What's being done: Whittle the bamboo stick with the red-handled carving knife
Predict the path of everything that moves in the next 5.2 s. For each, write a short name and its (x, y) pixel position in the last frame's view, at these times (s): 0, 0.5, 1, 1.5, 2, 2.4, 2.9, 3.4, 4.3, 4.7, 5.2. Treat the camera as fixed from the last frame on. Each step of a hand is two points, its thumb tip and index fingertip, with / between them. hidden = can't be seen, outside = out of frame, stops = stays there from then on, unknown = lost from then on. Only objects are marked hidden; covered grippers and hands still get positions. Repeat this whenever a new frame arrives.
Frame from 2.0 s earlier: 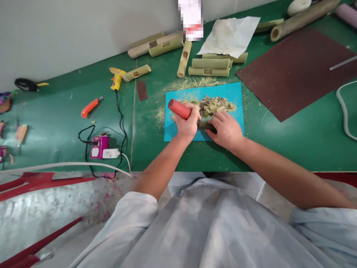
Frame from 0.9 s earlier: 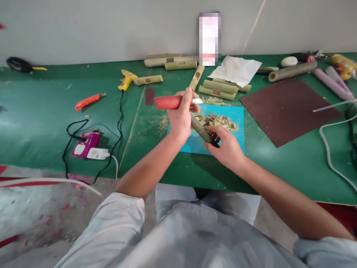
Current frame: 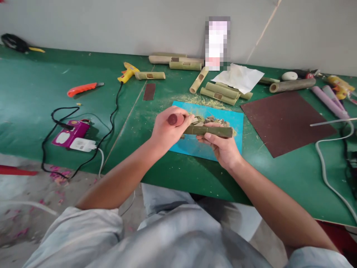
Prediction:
red-handled carving knife: (178, 119) (176, 115) (187, 123) (190, 121) (190, 124) (184, 127) (181, 121) (183, 128) stops
dark green bamboo stick: (208, 131) (194, 138) (198, 143) (197, 142) (198, 144) (197, 148) (195, 146) (198, 149) stops
left hand: (193, 116)/(188, 121) (188, 115)/(181, 121) (207, 123)/(196, 135) (207, 125)/(196, 135) (207, 126)/(198, 134) (203, 128)/(195, 138) (201, 123)/(194, 136) (203, 129)/(196, 139) stops
right hand: (204, 133)/(205, 127) (199, 147)/(200, 142) (198, 148)/(204, 147) (199, 148)/(204, 147) (199, 147)/(202, 147) (199, 151)/(205, 153) (199, 151)/(203, 153) stops

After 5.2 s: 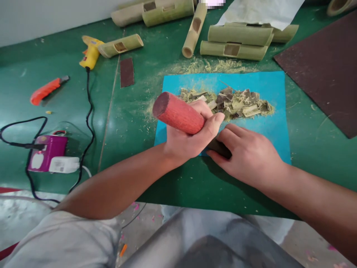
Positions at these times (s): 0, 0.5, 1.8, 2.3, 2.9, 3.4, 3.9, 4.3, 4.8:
red-handled carving knife: (186, 118) (183, 117) (184, 119) (188, 117) (186, 113) (191, 105) (190, 108) (189, 107) (153, 116)
dark green bamboo stick: (212, 144) (211, 143) (211, 144) (214, 145) (210, 143) (211, 144) (209, 144) (209, 144) (200, 141)
left hand: (225, 114)/(210, 133) (224, 113)/(209, 130) (222, 114)/(209, 132) (225, 115)/(204, 132) (227, 112)/(208, 130) (231, 111)/(205, 131) (231, 111)/(210, 129) (236, 112)/(211, 130) (196, 121)/(198, 120)
right hand: (215, 147)/(219, 149) (214, 147)/(218, 147) (214, 147)/(218, 148) (213, 146)/(218, 148) (213, 148)/(217, 148) (213, 148)/(217, 149) (213, 149)/(216, 148) (213, 147)/(216, 148) (216, 142)/(213, 137)

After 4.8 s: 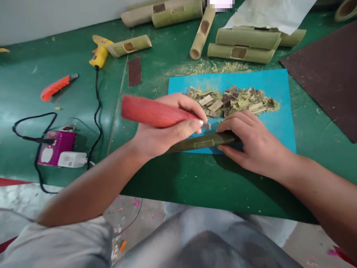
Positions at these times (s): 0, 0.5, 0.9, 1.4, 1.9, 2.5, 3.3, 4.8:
red-handled carving knife: (165, 115) (168, 126) (168, 133) (165, 127) (157, 122) (162, 131) (179, 142) (179, 147)
dark green bamboo stick: (205, 141) (210, 135) (209, 137) (208, 139) (205, 139) (206, 141) (215, 143) (216, 142)
left hand: (206, 121)/(206, 120) (194, 135)/(200, 124) (196, 143)/(201, 129) (186, 135)/(200, 125) (178, 124)/(191, 122) (182, 139)/(196, 133) (208, 157)/(209, 148) (211, 154)/(211, 149)
right hand: (221, 142)/(219, 137) (222, 136)/(216, 130) (222, 137)/(215, 128) (219, 140)/(215, 134) (221, 138)/(215, 128) (217, 145)/(215, 135) (217, 145)/(216, 140) (215, 146)/(216, 142)

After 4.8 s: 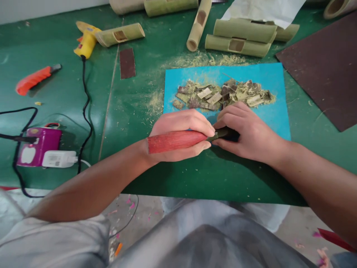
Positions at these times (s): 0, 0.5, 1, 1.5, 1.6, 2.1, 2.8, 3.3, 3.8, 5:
red-handled carving knife: (181, 140) (168, 143) (160, 147) (162, 139) (173, 141) (178, 140) (160, 139) (156, 142) (153, 141) (159, 138)
dark green bamboo stick: (216, 136) (209, 136) (207, 136) (207, 136) (209, 138) (211, 138) (205, 135) stops
left hand: (213, 145)/(213, 140) (204, 139)/(206, 144) (199, 142)/(197, 148) (200, 144)/(201, 139) (206, 155)/(207, 141) (208, 146)/(213, 141) (196, 138)/(196, 144) (191, 139)/(193, 142) (185, 138)/(190, 141) (193, 139)/(195, 139)

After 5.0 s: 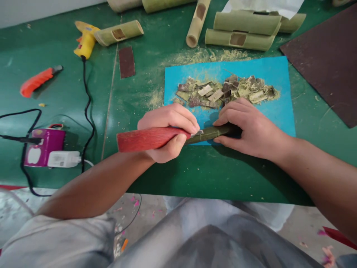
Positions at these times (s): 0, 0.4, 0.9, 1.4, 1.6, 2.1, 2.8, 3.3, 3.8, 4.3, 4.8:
red-handled carving knife: (158, 138) (156, 138) (170, 138) (179, 138) (180, 139) (159, 137) (180, 136) stops
dark green bamboo stick: (205, 134) (205, 134) (207, 136) (212, 135) (213, 136) (205, 134) (211, 136) stops
left hand: (193, 137)/(196, 138) (193, 137)/(193, 142) (203, 140)/(204, 137) (210, 147)/(212, 138) (211, 145)/(211, 139) (198, 136)/(195, 140) (213, 149)/(211, 135) (212, 147)/(215, 136) (210, 141)/(212, 139) (212, 148)/(214, 140) (211, 145)/(214, 139)

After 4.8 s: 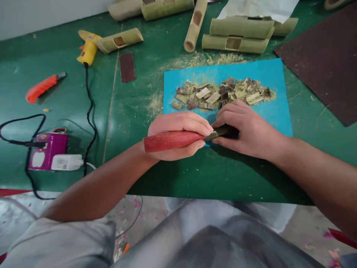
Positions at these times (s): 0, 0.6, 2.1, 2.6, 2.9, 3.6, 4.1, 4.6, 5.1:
red-handled carving knife: (178, 139) (178, 139) (178, 137) (159, 139) (159, 139) (180, 138) (161, 144) (159, 144) (154, 142)
left hand: (209, 145)/(211, 140) (208, 142)/(210, 142) (208, 142)/(210, 138) (198, 138)/(194, 142) (197, 138)/(192, 142) (209, 146)/(210, 138) (198, 140)/(196, 145) (197, 142)/(195, 145) (195, 140)/(190, 141)

